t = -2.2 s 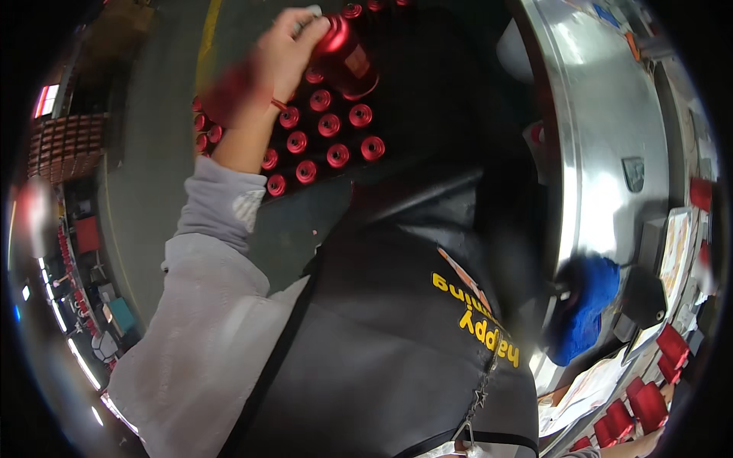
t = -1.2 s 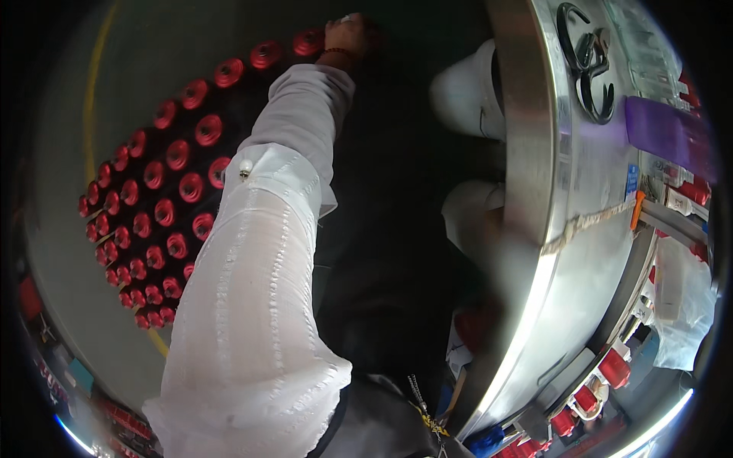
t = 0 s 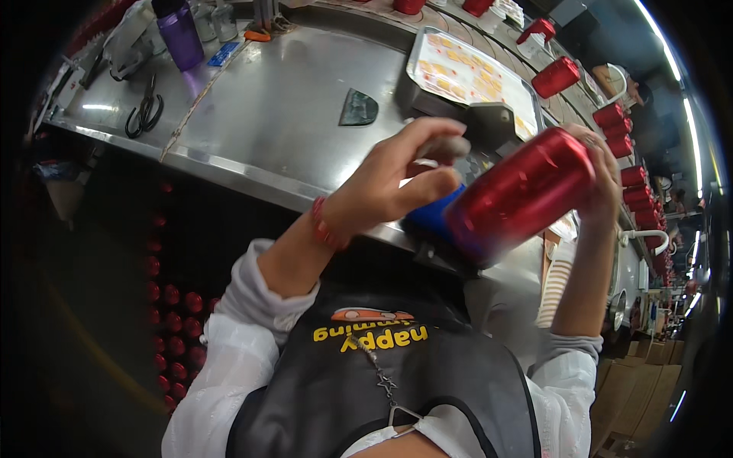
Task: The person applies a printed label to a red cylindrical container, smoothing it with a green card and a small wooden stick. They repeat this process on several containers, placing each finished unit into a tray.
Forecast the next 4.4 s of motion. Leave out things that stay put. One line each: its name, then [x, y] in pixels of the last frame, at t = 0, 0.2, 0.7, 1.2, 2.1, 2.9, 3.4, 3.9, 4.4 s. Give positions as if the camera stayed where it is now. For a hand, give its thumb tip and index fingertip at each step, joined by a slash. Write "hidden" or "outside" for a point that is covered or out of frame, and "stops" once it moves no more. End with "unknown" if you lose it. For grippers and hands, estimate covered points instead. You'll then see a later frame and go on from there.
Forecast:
red bottle: [521, 195] [469, 210] [484, 171] stops
gold character decal: hidden hidden hidden [517, 109] [533, 104] [500, 164] stops
left hand: [447, 179]/[452, 140] [509, 162]/[500, 153] [502, 127]/[484, 130] [485, 136]/[465, 127] [481, 236]/[463, 144] [487, 202]/[459, 133] [495, 161]/[467, 122] [499, 166]/[466, 121] [500, 170]/[465, 123]
right hand: [593, 144]/[568, 129] [534, 139]/[504, 143] [532, 140]/[523, 130] [521, 107]/[518, 99] [534, 91]/[538, 91] [508, 135]/[513, 141] [503, 135]/[514, 139] [502, 133]/[513, 135] [504, 130]/[510, 128]

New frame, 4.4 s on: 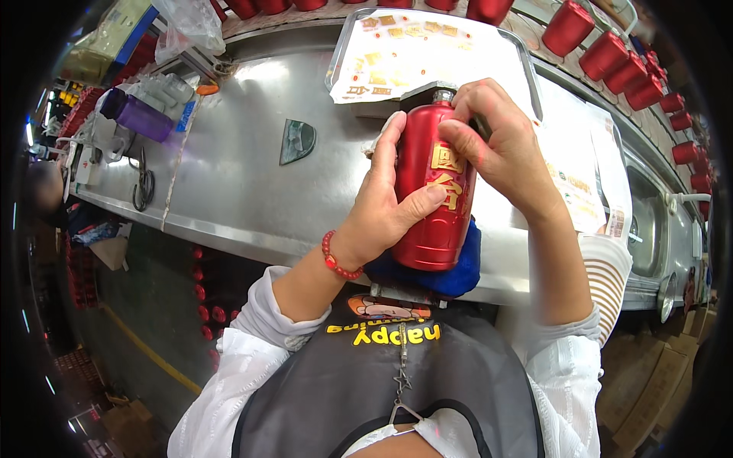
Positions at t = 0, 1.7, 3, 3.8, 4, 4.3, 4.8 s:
green smoothing card: [480, 128] hidden [432, 182] [488, 178] [493, 164] [478, 134] [447, 258]
left hand: [442, 188]/[406, 122] [447, 150]/[453, 110] [380, 161]/[387, 123] [441, 224]/[467, 156] [434, 280]/[448, 202] [433, 260]/[405, 166] [428, 266]/[394, 171]
right hand: [448, 122]/[462, 115] [450, 191]/[482, 133] [447, 198]/[439, 177] [488, 154]/[485, 155] [485, 154]/[492, 146] [461, 172]/[458, 151] [453, 252]/[454, 235]

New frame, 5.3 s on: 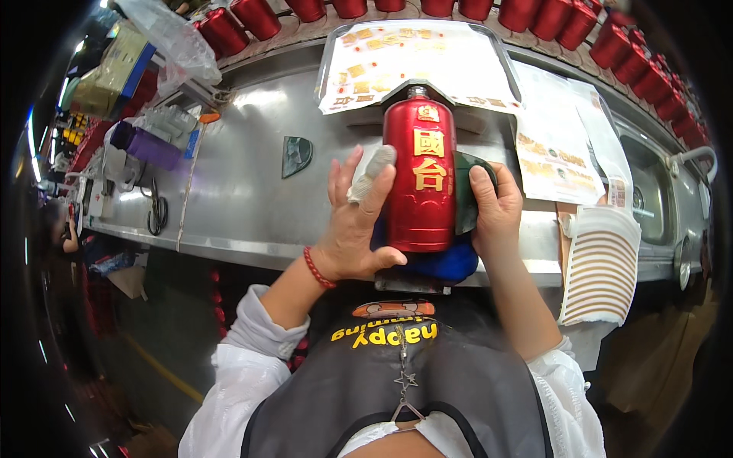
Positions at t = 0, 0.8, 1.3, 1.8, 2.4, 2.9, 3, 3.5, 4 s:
gold character decal: [428, 159] [409, 167] [409, 166] [411, 162] [415, 160] [433, 165] [430, 165] [428, 167] [429, 156]
green smoothing card: [471, 189] hidden hidden hidden hidden hidden hidden [608, 143] [603, 166]
printed band label with green emblem: hidden [554, 146] [558, 149] [559, 150] [563, 150] [567, 144] [563, 136] [551, 141] [512, 154]
left hand: [415, 255]/[395, 161] [416, 266]/[434, 221] [417, 264]/[434, 224] [419, 258]/[436, 217] [421, 254]/[441, 210] [434, 169]/[459, 141] [433, 171]/[457, 144] [429, 146]/[452, 124] [438, 193]/[452, 121]
right hand: [473, 165]/[466, 164] [578, 144]/[585, 142] [580, 154]/[592, 152] [582, 166]/[595, 165] [589, 158]/[598, 163] [596, 132]/[601, 133] [594, 126]/[600, 127] [584, 138]/[595, 140] [566, 160]/[567, 152]

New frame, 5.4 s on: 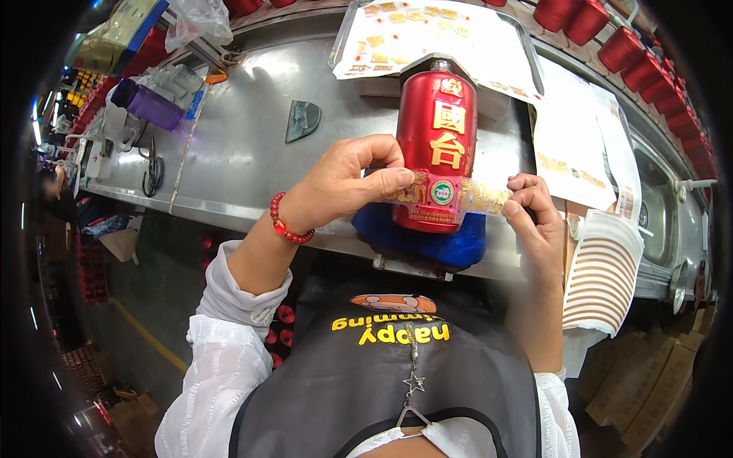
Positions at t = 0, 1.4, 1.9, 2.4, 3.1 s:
left hand: [410, 178]/[395, 182] [422, 196]/[394, 117] [421, 208]/[394, 116] unknown
right hand: [505, 208]/[511, 211] [459, 202]/[478, 152] [450, 215]/[476, 147] [450, 199]/[474, 140] [448, 213]/[473, 142]

